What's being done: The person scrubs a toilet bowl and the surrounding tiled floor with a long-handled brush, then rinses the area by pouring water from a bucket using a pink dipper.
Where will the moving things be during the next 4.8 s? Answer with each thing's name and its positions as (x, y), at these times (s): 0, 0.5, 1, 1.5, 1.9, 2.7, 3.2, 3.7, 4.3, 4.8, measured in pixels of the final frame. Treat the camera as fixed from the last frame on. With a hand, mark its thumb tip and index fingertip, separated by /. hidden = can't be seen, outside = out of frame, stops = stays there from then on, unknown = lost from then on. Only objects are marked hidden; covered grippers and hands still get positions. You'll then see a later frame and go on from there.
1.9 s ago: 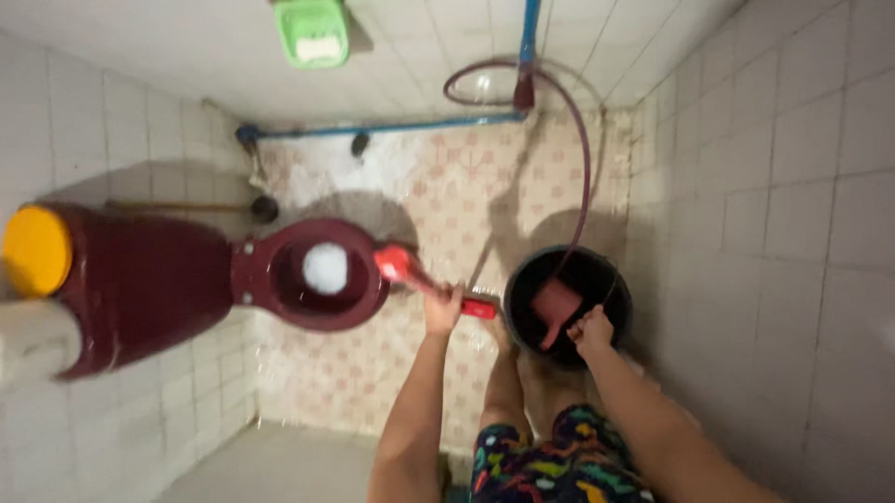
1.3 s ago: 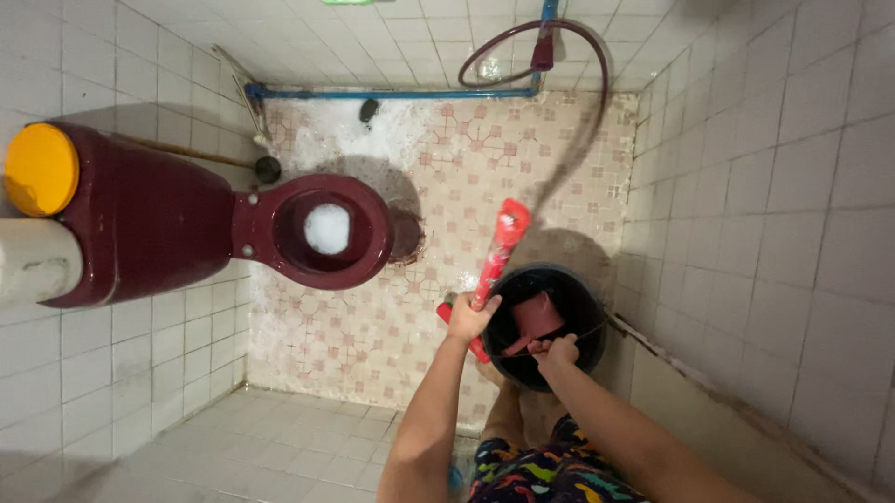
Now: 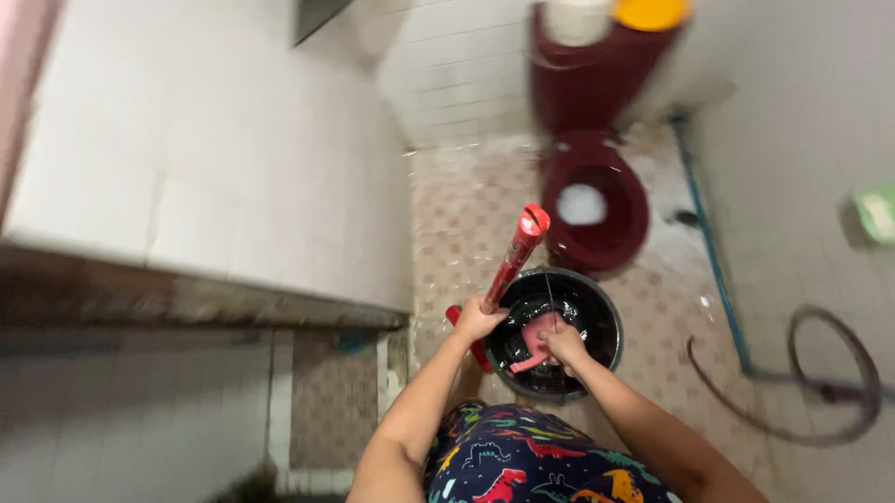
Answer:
red long-handled scrub brush: (494, 296) (418, 358) (350, 434) outside (198, 498) (143, 403) (152, 354) (105, 317) (53, 277) (41, 217)
black plastic bucket: (552, 334) (494, 341) (418, 383) (334, 425) (278, 406) (242, 345) (244, 323) (208, 299) (202, 256) (192, 207)
pink plastic dipper: (540, 337) (490, 347) (421, 379) (346, 431) (295, 414) (263, 355) (262, 334) (232, 312) (226, 268) (213, 224)
left hand: (506, 312)/(494, 316) (443, 366)/(433, 377) (369, 425)/(364, 438) (278, 479)/(277, 493) (232, 473)/(232, 487) (175, 391)/(175, 403) (188, 350)/(187, 362) (137, 321)/(139, 333) (63, 261)/(77, 272) (64, 209)/(71, 224)
right hand: (539, 331)/(541, 327) (488, 356)/(497, 350) (422, 401)/(433, 390) (332, 433)/(341, 425) (275, 411)/(286, 405) (229, 348)/(239, 341) (234, 316)/(241, 312) (199, 273)/(206, 273) (191, 226)/(198, 227) (177, 197)/(184, 199)

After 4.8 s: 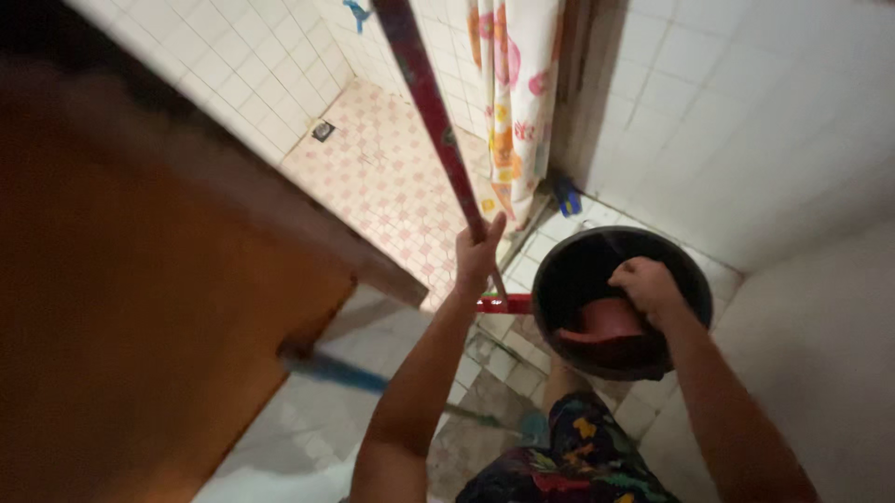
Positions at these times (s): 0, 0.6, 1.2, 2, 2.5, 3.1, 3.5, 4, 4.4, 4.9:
red long-handled scrub brush: (468, 210) (329, 107) (296, 130) (315, 184) (330, 222) (284, 213) (263, 208) (256, 194) (258, 191) (261, 184)
black plastic bucket: (621, 302) (541, 171) (475, 113) (419, 119) (413, 116) (387, 79) (364, 74) (358, 64) (367, 70) (372, 73)
pink plastic dipper: (607, 321) (536, 204) (491, 156) (433, 150) (426, 146) (402, 113) (382, 104) (372, 91) (379, 94) (382, 100)
left hand: (501, 218)/(492, 240) (389, 117)/(387, 138) (355, 127)/(361, 145) (344, 153)/(355, 171) (345, 186)/(359, 200) (302, 186)/(314, 192) (273, 178)/(285, 183) (273, 171)/(281, 176) (272, 170)/(282, 172) (280, 161)/(288, 163)
right hand: (613, 276)/(613, 278) (532, 179)/(536, 177) (461, 112)/(464, 110) (422, 122)/(424, 118) (416, 121)/(413, 116) (390, 79)/(388, 77) (368, 72)/(369, 69) (368, 68)/(368, 66) (373, 75)/(375, 71) (379, 74)/(382, 67)

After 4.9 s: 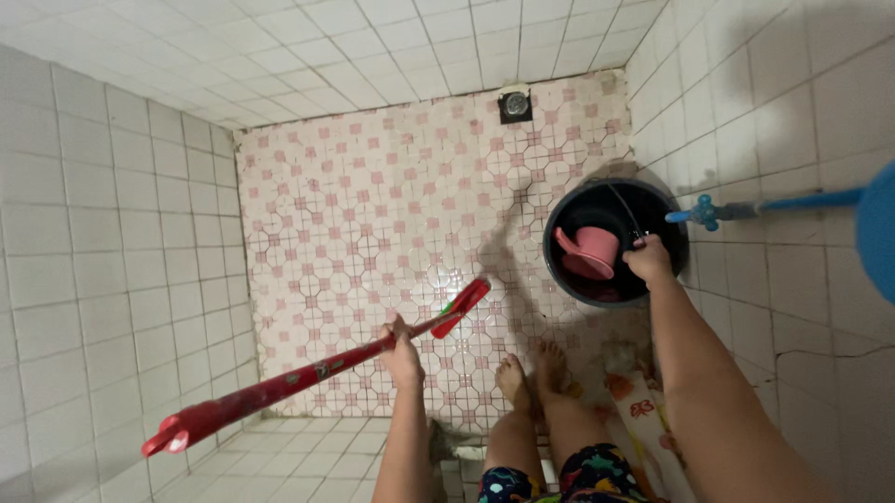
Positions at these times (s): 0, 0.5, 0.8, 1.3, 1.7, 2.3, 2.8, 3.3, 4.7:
red long-handled scrub brush: (350, 359) (382, 358) (330, 416) outside outside outside outside outside hidden
black plastic bucket: (615, 242) (598, 251) (598, 251) (598, 251) (598, 251) (598, 251) (598, 251) (598, 251) hidden
pink plastic dipper: (593, 251) (576, 262) (576, 262) (576, 262) (576, 262) (576, 262) (576, 262) (576, 262) hidden
left hand: (397, 320)/(402, 337) (409, 325)/(415, 333) (354, 383)/(367, 364) outside outside outside outside outside outside
right hand: (621, 253)/(637, 242) (523, 292)/(527, 281) (330, 458)/(319, 423) outside outside outside outside outside outside

